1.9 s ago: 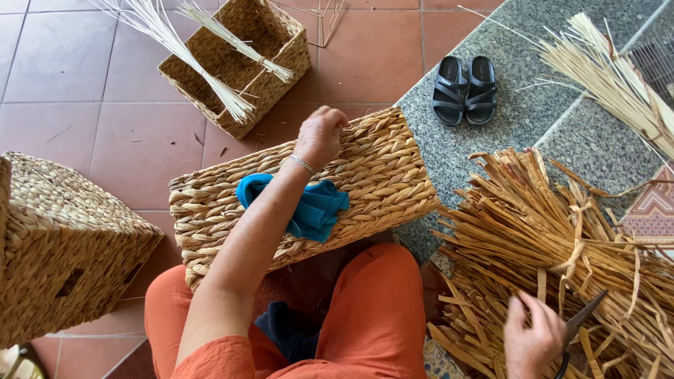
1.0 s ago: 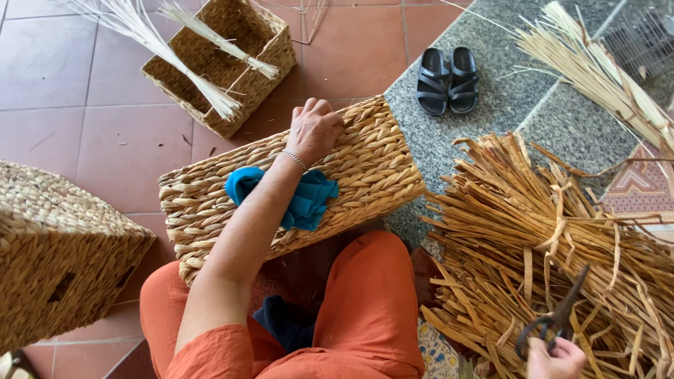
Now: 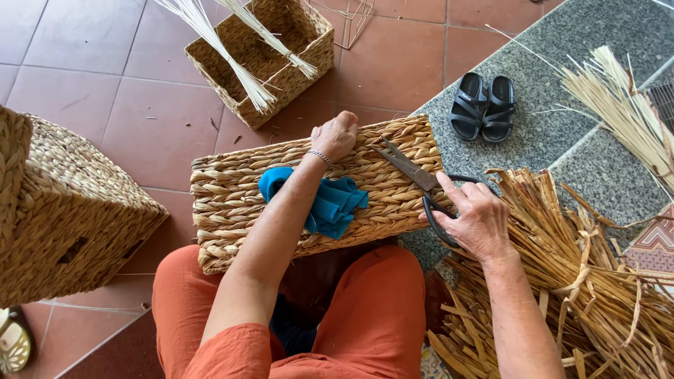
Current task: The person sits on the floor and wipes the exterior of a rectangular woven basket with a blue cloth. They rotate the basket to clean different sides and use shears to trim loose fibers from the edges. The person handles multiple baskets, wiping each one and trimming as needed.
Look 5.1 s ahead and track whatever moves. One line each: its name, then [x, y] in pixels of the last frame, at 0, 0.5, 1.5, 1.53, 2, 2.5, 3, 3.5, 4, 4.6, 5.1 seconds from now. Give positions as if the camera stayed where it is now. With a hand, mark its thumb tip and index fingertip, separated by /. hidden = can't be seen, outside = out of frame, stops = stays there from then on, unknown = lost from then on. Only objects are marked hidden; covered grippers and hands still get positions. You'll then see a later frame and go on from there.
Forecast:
blue cloth: [324, 203] [324, 203] [324, 203] [324, 203] [324, 203] [324, 203] [324, 203] [324, 203] [324, 203] [334, 194] [295, 212]
large black-handled shears: [430, 187] [428, 189] [415, 188] [416, 187] [418, 185] [414, 192] [414, 187] [419, 190] [524, 239] [557, 302] [575, 338]
left hand: [355, 125]/[355, 119] [376, 139]/[374, 139] [366, 122]/[364, 123] [368, 127]/[366, 128] [376, 139]/[372, 140] [374, 137]/[375, 135] [376, 137]/[374, 137] [374, 129]/[373, 129] [363, 104]/[351, 78] [333, 229]/[344, 181] [286, 207]/[290, 192]
right hand: [424, 215]/[438, 173] [423, 219]/[440, 177] [420, 209]/[425, 177] [420, 209]/[425, 177] [421, 205]/[424, 169] [418, 206]/[424, 174] [416, 201]/[419, 164] [422, 205]/[427, 170] [512, 245]/[536, 225] [530, 312]/[560, 314] [445, 276]/[452, 263]

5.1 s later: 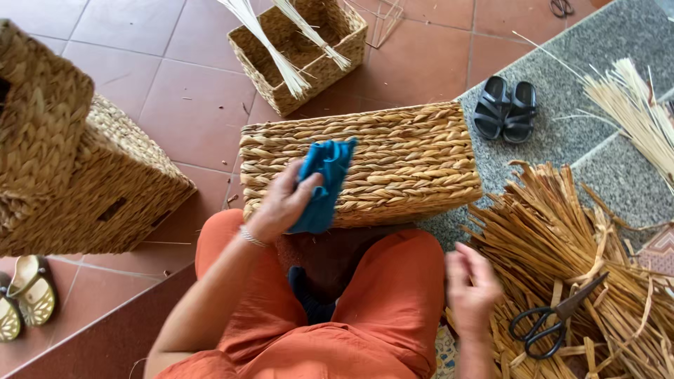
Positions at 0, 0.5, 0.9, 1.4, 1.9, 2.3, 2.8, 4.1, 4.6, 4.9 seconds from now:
large rectangular woven basket: [358, 166] [358, 166] [358, 166] [358, 166] [358, 166] [354, 191] [360, 186] [367, 185] stops
blue cloth: [323, 183] [352, 206] [379, 216] [340, 238] [408, 163] [445, 166] [312, 189] [305, 192] [460, 171] [279, 172]
left hand: [317, 177]/[319, 166] [314, 199]/[346, 192] [347, 220]/[358, 207] [329, 224]/[342, 205] [272, 174]/[259, 155] [279, 196]/[252, 172] [274, 187]/[258, 169] [258, 188]/[261, 190] [265, 188]/[268, 189] [267, 187]/[265, 187]
right hand: [452, 258]/[459, 247] [355, 220]/[378, 189] [400, 219]/[410, 207] [350, 287]/[340, 240] [414, 187]/[429, 150] [430, 184]/[457, 167] [313, 211]/[319, 187] [310, 213]/[316, 189] [444, 184]/[470, 173] [288, 190]/[295, 167]

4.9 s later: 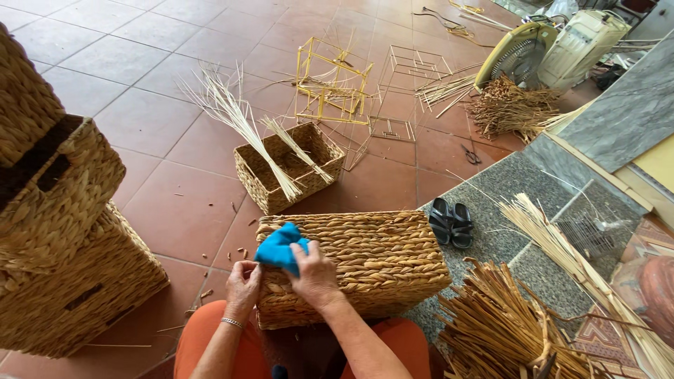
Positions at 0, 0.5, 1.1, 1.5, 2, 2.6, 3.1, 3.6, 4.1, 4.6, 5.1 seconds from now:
blue cloth: [280, 248] [419, 232] [327, 258] [419, 256] [316, 267] [376, 263] [352, 264] [365, 263] [353, 266] [409, 265] [316, 271]
right hand: [290, 263]/[298, 243] [415, 246]/[429, 232] [335, 272]/[339, 256] [411, 269]/[429, 257] [324, 282]/[328, 265] [371, 280]/[385, 265] [355, 282]/[363, 264] [362, 278]/[374, 266] [358, 284]/[364, 265] [402, 279]/[420, 267] [321, 286]/[328, 268]

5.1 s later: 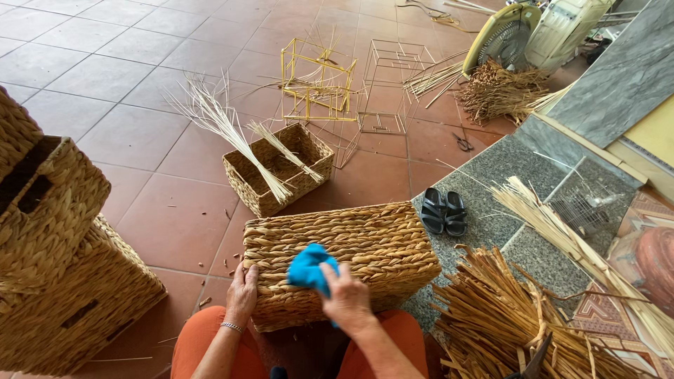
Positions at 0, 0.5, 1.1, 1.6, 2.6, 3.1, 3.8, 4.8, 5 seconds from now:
large rectangular woven basket: [338, 263] [338, 266] [333, 259] [355, 237] [344, 246] [325, 246] [308, 241] stops
blue cloth: [312, 268] [454, 264] [450, 239] [411, 222] [302, 219] [394, 207] [362, 204] [375, 191] [352, 194]
left hand: [253, 266]/[248, 258] [259, 272]/[249, 259] [241, 283]/[247, 284] [265, 265]/[261, 270] [313, 270]/[268, 218] [286, 270]/[258, 231] [255, 267]/[230, 230] [287, 252]/[286, 246] [293, 245]/[289, 241]
right hand: [317, 283]/[323, 265] [449, 264]/[451, 267] [447, 245]/[445, 243] [411, 236]/[420, 221] [313, 241]/[324, 218] [392, 226]/[404, 204] [366, 223]/[373, 200] [370, 214]/[386, 189] [349, 227]/[367, 192]

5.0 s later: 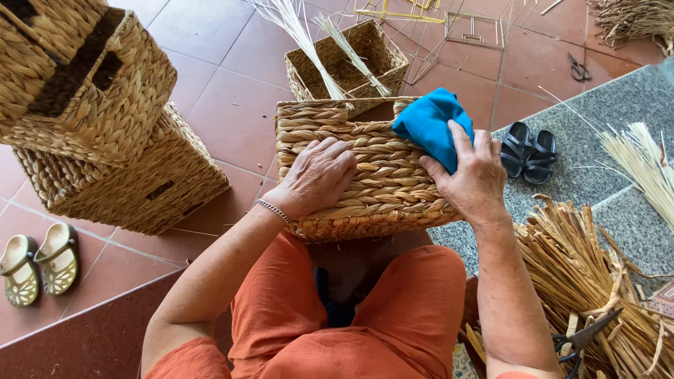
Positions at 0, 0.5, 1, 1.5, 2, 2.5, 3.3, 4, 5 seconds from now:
large rectangular woven basket: [371, 171] [367, 171] [366, 170] [368, 170] [361, 172] [379, 171] [352, 155] [368, 155] [337, 150]
blue cloth: [433, 124] [434, 127] [432, 127] [432, 127] [427, 123] [347, 160] [434, 224] [441, 209] [414, 202]
left hand: [355, 171]/[351, 165] [370, 186]/[370, 188] [370, 176]/[363, 176] [381, 183]/[375, 180] [319, 185]/[276, 131] [308, 176]/[287, 133] [289, 148]/[269, 108] [355, 182]/[346, 119] [291, 139]/[277, 138]
right hand: [420, 163]/[452, 125] [422, 163]/[453, 128] [420, 164]/[451, 128] [423, 162]/[450, 128] [424, 155]/[450, 125] [378, 188]/[369, 155] [428, 224]/[425, 226] [438, 209]/[432, 207] [412, 199]/[406, 201]

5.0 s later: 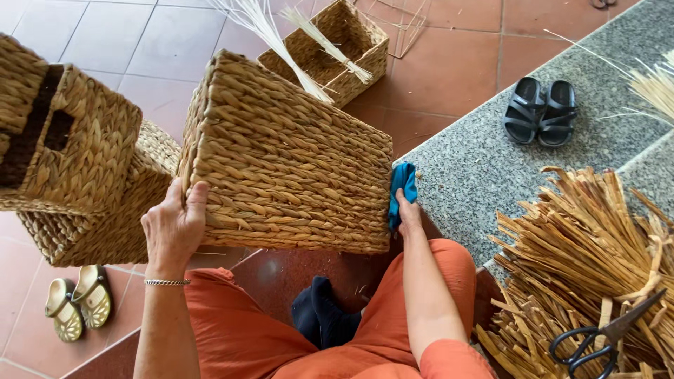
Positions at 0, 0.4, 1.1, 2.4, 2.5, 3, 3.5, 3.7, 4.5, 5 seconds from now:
large rectangular woven basket: [286, 163] [318, 163] [358, 178] [355, 189] [352, 191] [352, 192] [343, 193] [342, 189] [467, 155] hidden
blue cloth: [402, 189] [448, 149] [283, 215] [367, 198] [423, 185] [370, 200] [407, 195] [434, 192] [437, 172] hidden
left hand: [199, 186]/[191, 183] [227, 213]/[225, 204] [265, 230]/[280, 223] [268, 236]/[272, 225] [276, 236]/[275, 227] [271, 233]/[272, 232] [276, 235]/[271, 226] [287, 233]/[279, 221] [364, 199]/[358, 197] outside
right hand: [397, 188]/[394, 190] [441, 155]/[446, 153] [304, 231]/[295, 215] [392, 218]/[378, 196] [434, 211]/[431, 185] [378, 221]/[376, 206] [411, 216]/[421, 197] [432, 201]/[449, 187] [443, 192]/[442, 168] unknown

